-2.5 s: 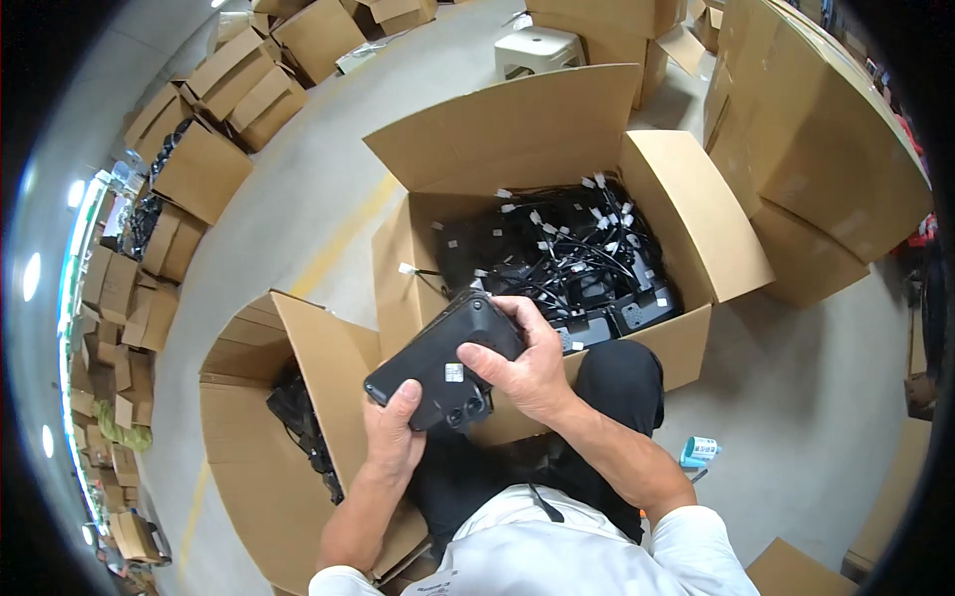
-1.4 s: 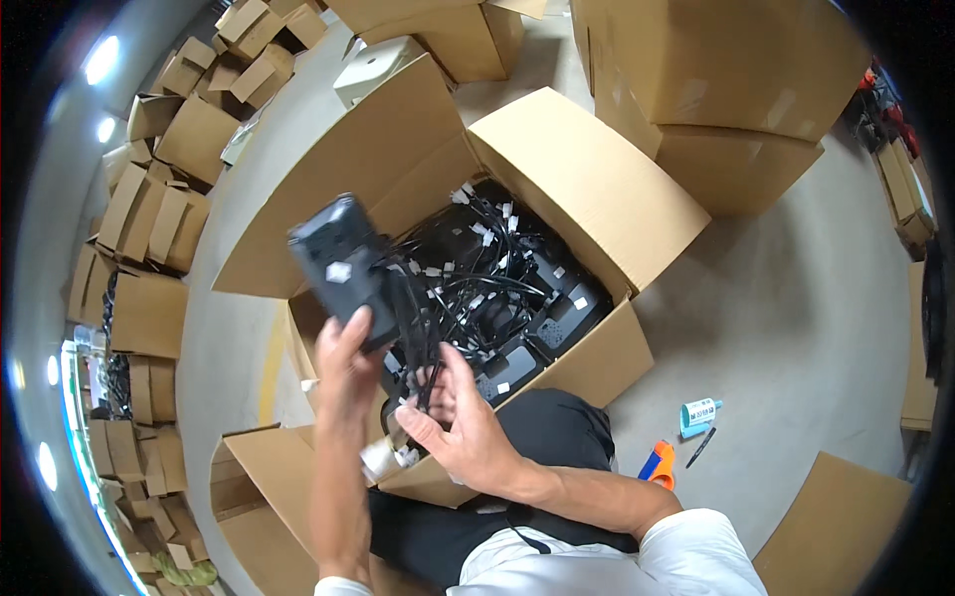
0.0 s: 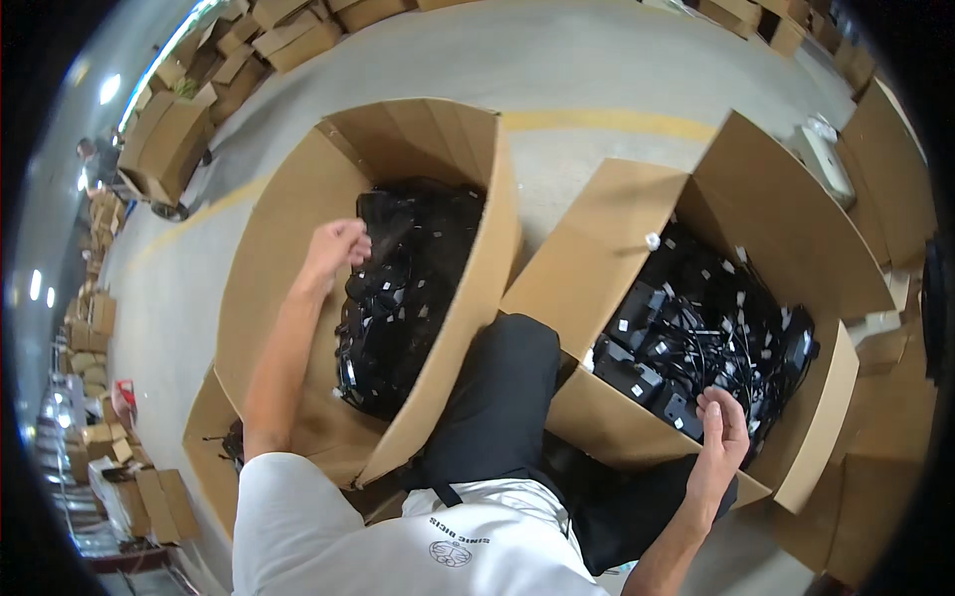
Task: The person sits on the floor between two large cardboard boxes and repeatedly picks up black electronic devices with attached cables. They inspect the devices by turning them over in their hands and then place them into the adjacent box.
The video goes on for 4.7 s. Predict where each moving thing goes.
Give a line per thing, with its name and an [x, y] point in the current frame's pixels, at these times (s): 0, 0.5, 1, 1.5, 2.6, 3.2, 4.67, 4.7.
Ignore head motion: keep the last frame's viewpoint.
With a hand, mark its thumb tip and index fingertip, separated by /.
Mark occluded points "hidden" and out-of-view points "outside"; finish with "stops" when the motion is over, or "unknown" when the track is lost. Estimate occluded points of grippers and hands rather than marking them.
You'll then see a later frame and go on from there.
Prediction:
black electronic device pair with cables: hidden hidden [394, 222] [507, 345] [575, 413] [626, 401] [772, 308] [772, 312]
left hand: [364, 225]/[370, 233] [453, 251]/[443, 260] [398, 242]/[391, 226] [392, 350]/[424, 270] [534, 399]/[550, 306] [583, 409]/[592, 337] [767, 313]/[758, 297] [767, 313]/[758, 299]
right hand: [716, 403]/[712, 391] [705, 399]/[701, 397] [671, 382]/[666, 379] [539, 335]/[538, 266] [570, 434]/[621, 367] [642, 412]/[687, 369] [730, 435]/[738, 406] [730, 435]/[736, 407]

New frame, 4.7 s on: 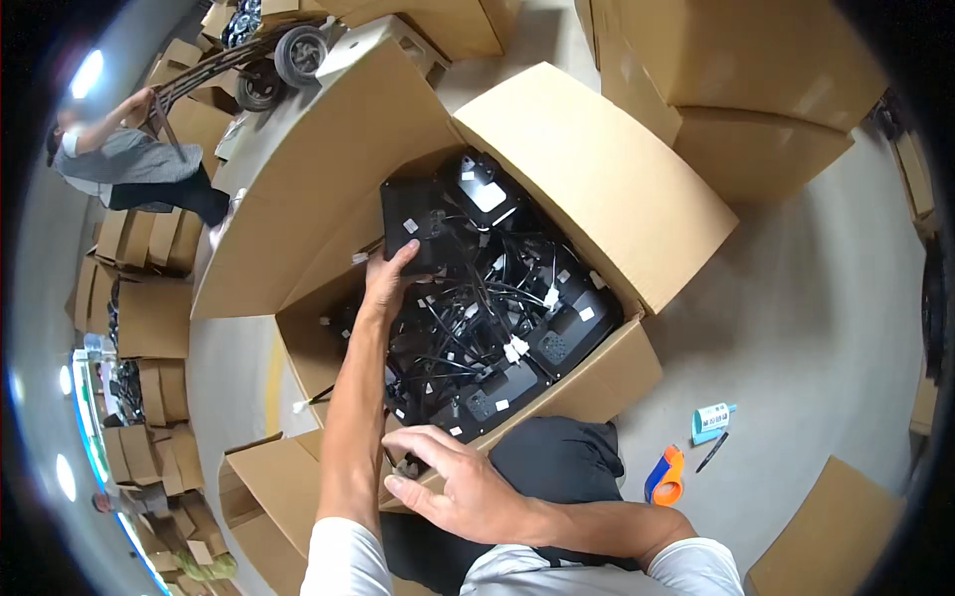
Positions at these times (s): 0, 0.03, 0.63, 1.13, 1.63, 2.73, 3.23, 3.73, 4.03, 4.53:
black electronic device pair with cables: [418, 226] [424, 227] [438, 220] stops
black electronic device pair with cables: hidden hidden hidden hidden hidden [316, 559] outside outside [249, 548] [271, 558]
left hand: [417, 241]/[415, 233] [417, 241]/[417, 234] [434, 223]/[446, 234] [295, 391]/[304, 366] [331, 530]/[337, 528] [288, 559]/[293, 555] outside outside [211, 594]/[215, 585] [267, 547]/[277, 528]
right hand: [395, 481]/[392, 436] [395, 482]/[390, 441] [390, 492]/[388, 470] [407, 466]/[403, 454] [412, 445]/[421, 438] [404, 469]/[410, 459] outside/[265, 551] [263, 551]/[267, 530] [262, 469]/[267, 454] [253, 545]/[219, 546]

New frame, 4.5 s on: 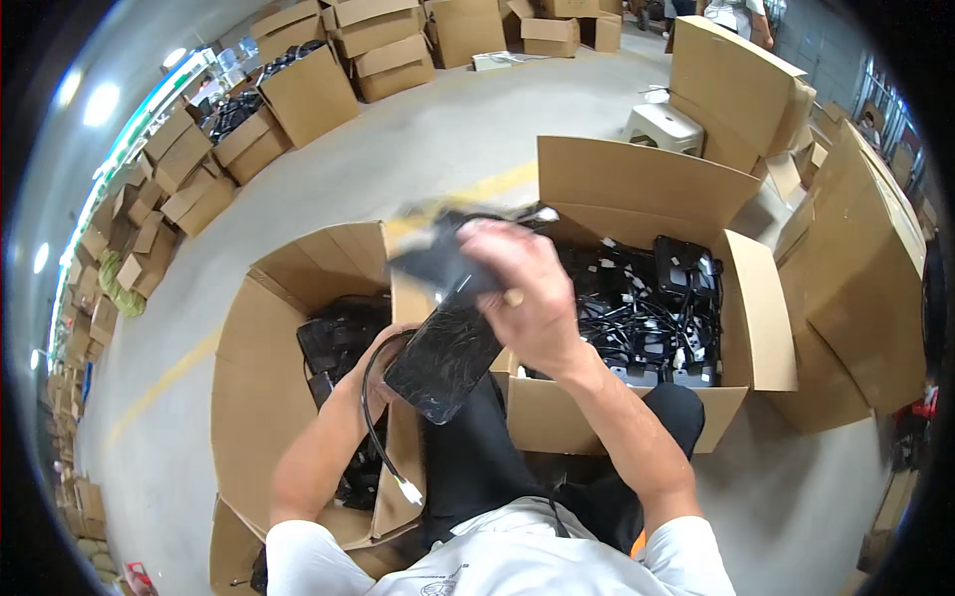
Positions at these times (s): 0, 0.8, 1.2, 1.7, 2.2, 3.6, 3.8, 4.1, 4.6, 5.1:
black electronic device pair with cables: [445, 320] [533, 329] [591, 347] [584, 364] [608, 342] [631, 258] [634, 257] stops
left hand: [425, 311]/[455, 309] [445, 322]/[480, 338] [533, 348]/[523, 320] [547, 368]/[520, 330] [556, 345]/[539, 309] [627, 266]/[613, 270] [636, 266]/[623, 277] [610, 256]/[589, 247] [308, 327]/[312, 328] [338, 395]/[337, 399]
right hand: [487, 290]/[482, 251] [544, 343]/[539, 313] [607, 349]/[632, 301] [609, 354]/[621, 325] [623, 345]/[611, 328] [641, 343]/[645, 326] [629, 344]/[631, 328] [625, 342]/[629, 327] [501, 361]/[493, 272] [446, 321]/[474, 277]

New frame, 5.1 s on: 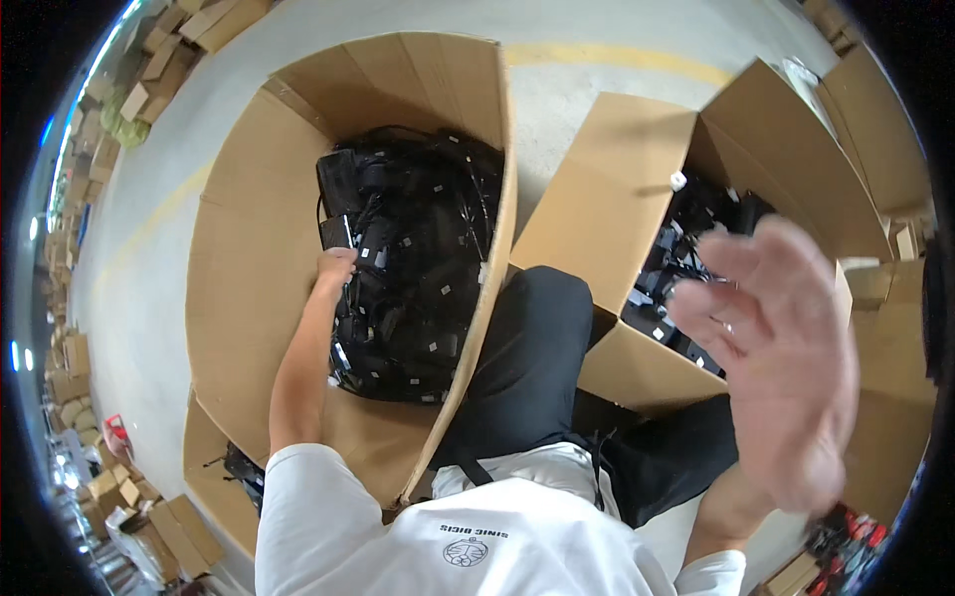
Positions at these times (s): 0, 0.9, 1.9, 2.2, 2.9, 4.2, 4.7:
black electronic device pair with cables: hidden [461, 265] [225, 302] [374, 380] [488, 264] [624, 403] [676, 360]
left hand: [350, 256]/[347, 258] [470, 273]/[456, 255] [132, 395]/[142, 224] [231, 540]/[246, 307] [309, 302]/[346, 204] [596, 427]/[601, 373] [683, 388]/[670, 271]
right hand: [759, 405]/[716, 244] [692, 378]/[678, 363] [510, 377]/[577, 239] [508, 300]/[535, 193] [658, 296]/[668, 254] [686, 385]/[679, 325] [720, 353]/[699, 331]

